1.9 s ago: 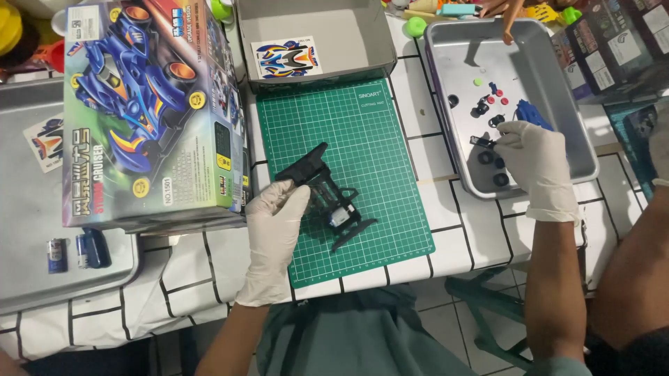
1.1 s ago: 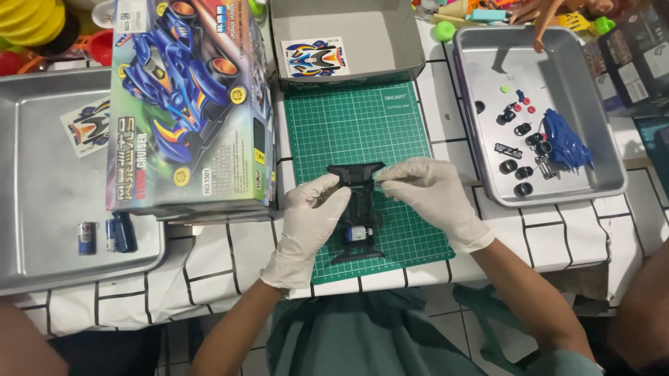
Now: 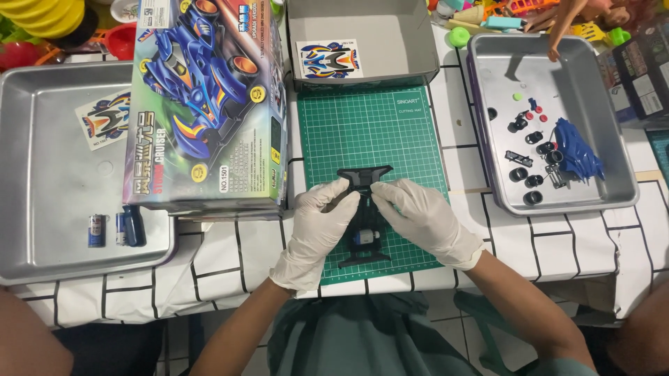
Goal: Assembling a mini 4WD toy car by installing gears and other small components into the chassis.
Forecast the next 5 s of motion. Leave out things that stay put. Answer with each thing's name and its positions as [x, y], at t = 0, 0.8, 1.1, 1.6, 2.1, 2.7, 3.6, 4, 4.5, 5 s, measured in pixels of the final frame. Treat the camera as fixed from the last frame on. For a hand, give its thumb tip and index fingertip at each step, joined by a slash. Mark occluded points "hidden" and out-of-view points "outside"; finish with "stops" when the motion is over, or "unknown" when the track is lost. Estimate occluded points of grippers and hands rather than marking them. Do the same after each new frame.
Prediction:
black toy car chassis with motor: [364, 216] [365, 215] [365, 216] [366, 216] [371, 204] [383, 191] stops
small flat black plastic cover: [518, 159] [518, 159] [518, 159] [518, 159] [518, 159] [520, 160] [505, 152] [515, 137] [490, 148] [467, 149]
left hand: [356, 197]/[352, 179] [357, 195]/[349, 177] [360, 198]/[351, 179] [357, 196]/[354, 176] [363, 176]/[361, 164] [381, 168]/[382, 150] [378, 167]/[377, 149] [379, 167]/[376, 148] [378, 171]/[382, 153] [379, 171]/[381, 154]
right hand: [378, 195]/[377, 189] [378, 203]/[382, 165] [373, 197]/[375, 165] [365, 198]/[369, 158] [561, 153]/[558, 140] [532, 163]/[529, 155] [507, 157]/[504, 153] [510, 143]/[520, 141] [491, 153]/[488, 139] [477, 155]/[471, 140]

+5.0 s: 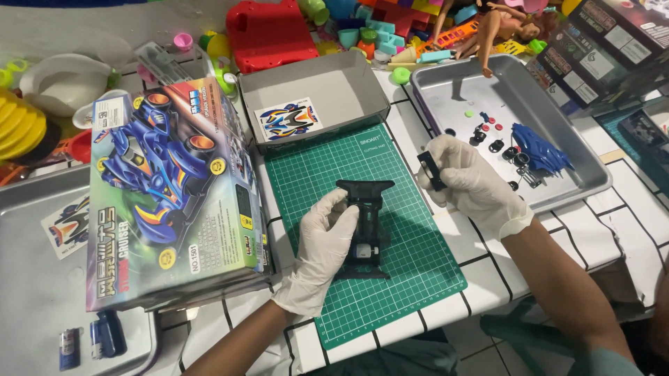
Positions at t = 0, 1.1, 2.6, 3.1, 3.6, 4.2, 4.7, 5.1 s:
small flat black plastic cover: [431, 170] [392, 185] [365, 202] [363, 204] [370, 202] hidden hidden hidden
left hand: [355, 211]/[353, 194] [350, 207]/[346, 193] [353, 210]/[348, 193] [353, 212]/[349, 194] [353, 211]/[348, 192] [358, 212]/[360, 206] [356, 216]/[361, 204] [365, 214]/[369, 210]
right hand: [440, 174]/[431, 161] [399, 190]/[392, 175] [385, 193]/[374, 185] [380, 213]/[373, 203] [380, 213]/[381, 195] [373, 210]/[371, 208] [377, 209]/[374, 205] [380, 212]/[372, 200]

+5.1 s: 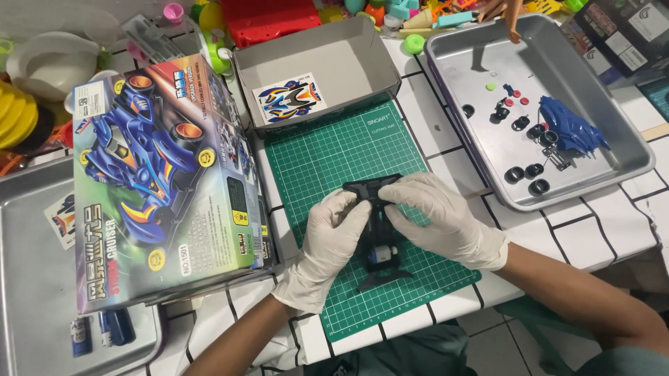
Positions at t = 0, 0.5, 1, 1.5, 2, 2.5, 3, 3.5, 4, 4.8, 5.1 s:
black toy car chassis with motor: [378, 231] [373, 227] [383, 230] [379, 236] [378, 223] [345, 188] [362, 200] [369, 202] stops
black toy wheel: [549, 138] [549, 138] [549, 138] [549, 138] [549, 138] [549, 138] [549, 138] [549, 138] hidden hidden [540, 124]
left hand: [370, 205]/[375, 200] [358, 203]/[359, 202] [343, 198]/[366, 207] [368, 207]/[369, 216] [360, 204]/[365, 208] [318, 191]/[319, 193] [323, 203]/[295, 167] [384, 230]/[361, 181] [378, 225]/[363, 184] stops
right hand: [387, 203]/[378, 191] [392, 194]/[391, 187] [383, 203]/[390, 199] [388, 210]/[393, 215] [385, 199]/[384, 198] [374, 208]/[389, 158] [402, 210]/[384, 164] [460, 210]/[417, 172] [561, 144]/[550, 136] [543, 129]/[539, 121] [544, 131]/[535, 115]

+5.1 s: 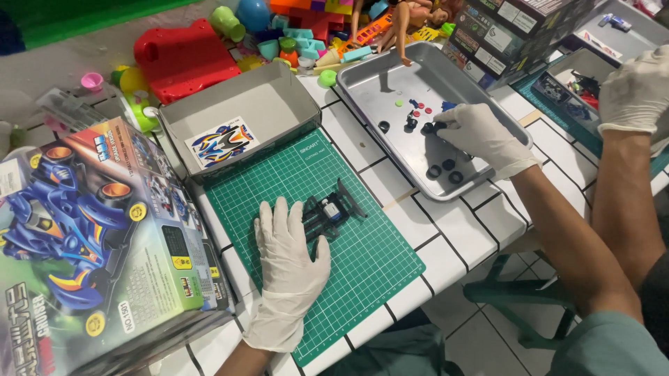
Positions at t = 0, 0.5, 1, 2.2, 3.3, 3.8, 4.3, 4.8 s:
black toy wheel: [440, 126] [442, 115] [325, 215] [321, 226] [324, 230] [329, 233] [333, 239] hidden
left hand: [321, 239]/[296, 204] [321, 239]/[300, 202] [328, 243]/[311, 219] [323, 237]/[312, 224] [323, 236]/[312, 225] [331, 244]/[304, 209] [332, 247]/[303, 214] [307, 248]/[287, 212]
right hand: [443, 132]/[435, 119] [442, 128]/[437, 111] [328, 221]/[316, 192] [324, 231]/[316, 211] [324, 238]/[320, 218] [327, 239]/[320, 216] [323, 245]/[318, 226] [347, 189]/[345, 176]

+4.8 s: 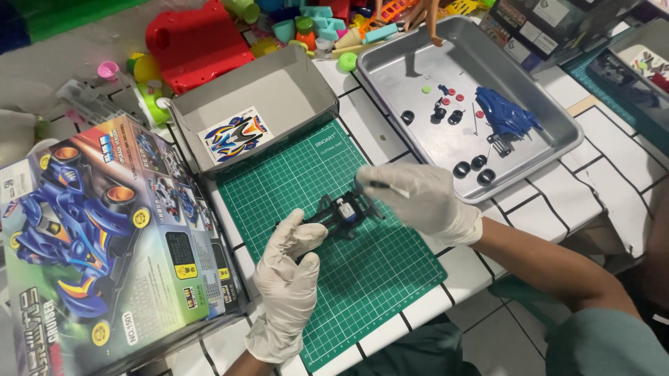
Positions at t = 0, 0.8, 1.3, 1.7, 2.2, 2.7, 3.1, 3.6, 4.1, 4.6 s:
black toy wheel: [461, 169] [461, 169] [461, 169] [461, 169] [461, 169] [461, 169] [457, 166] [456, 166] [451, 163] [317, 232]
black toy wheel: [479, 162] [479, 162] [482, 156] [478, 96] [451, 107] hidden hidden hidden hidden hidden
black toy wheel: [455, 117] [455, 118] [451, 103] stops
left hand: [317, 255]/[297, 213] [312, 249]/[298, 212] [313, 246]/[299, 211] [315, 245]/[300, 210] [315, 243]/[301, 209] [313, 244]/[299, 210] [312, 243]/[300, 209] [314, 243]/[301, 208] [314, 245]/[300, 210] [327, 244]/[311, 220]
right hand: [362, 189]/[360, 176] [452, 136]/[448, 131] [486, 158]/[476, 128] [494, 101]/[471, 92] [455, 116]/[444, 103] [472, 172]/[458, 160] [466, 168]/[457, 156] [464, 166]/[456, 156] [455, 166]/[448, 155] [322, 232]/[305, 212]

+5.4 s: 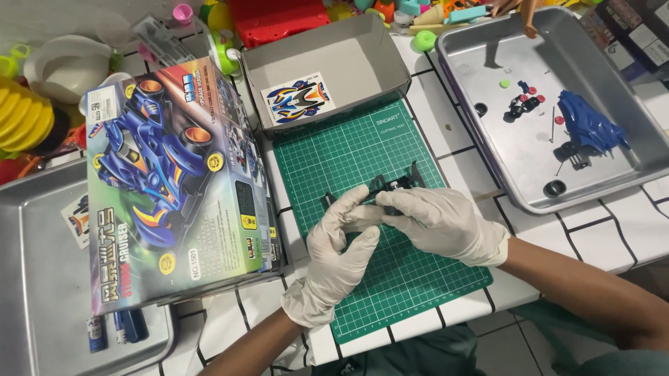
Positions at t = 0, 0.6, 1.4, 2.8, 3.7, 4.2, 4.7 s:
right hand: [388, 210]/[385, 194] [378, 218]/[361, 212] [378, 235]/[361, 222] [592, 128]/[584, 99] [544, 104]/[532, 97] [539, 102]/[526, 103] [538, 108]/[527, 104]

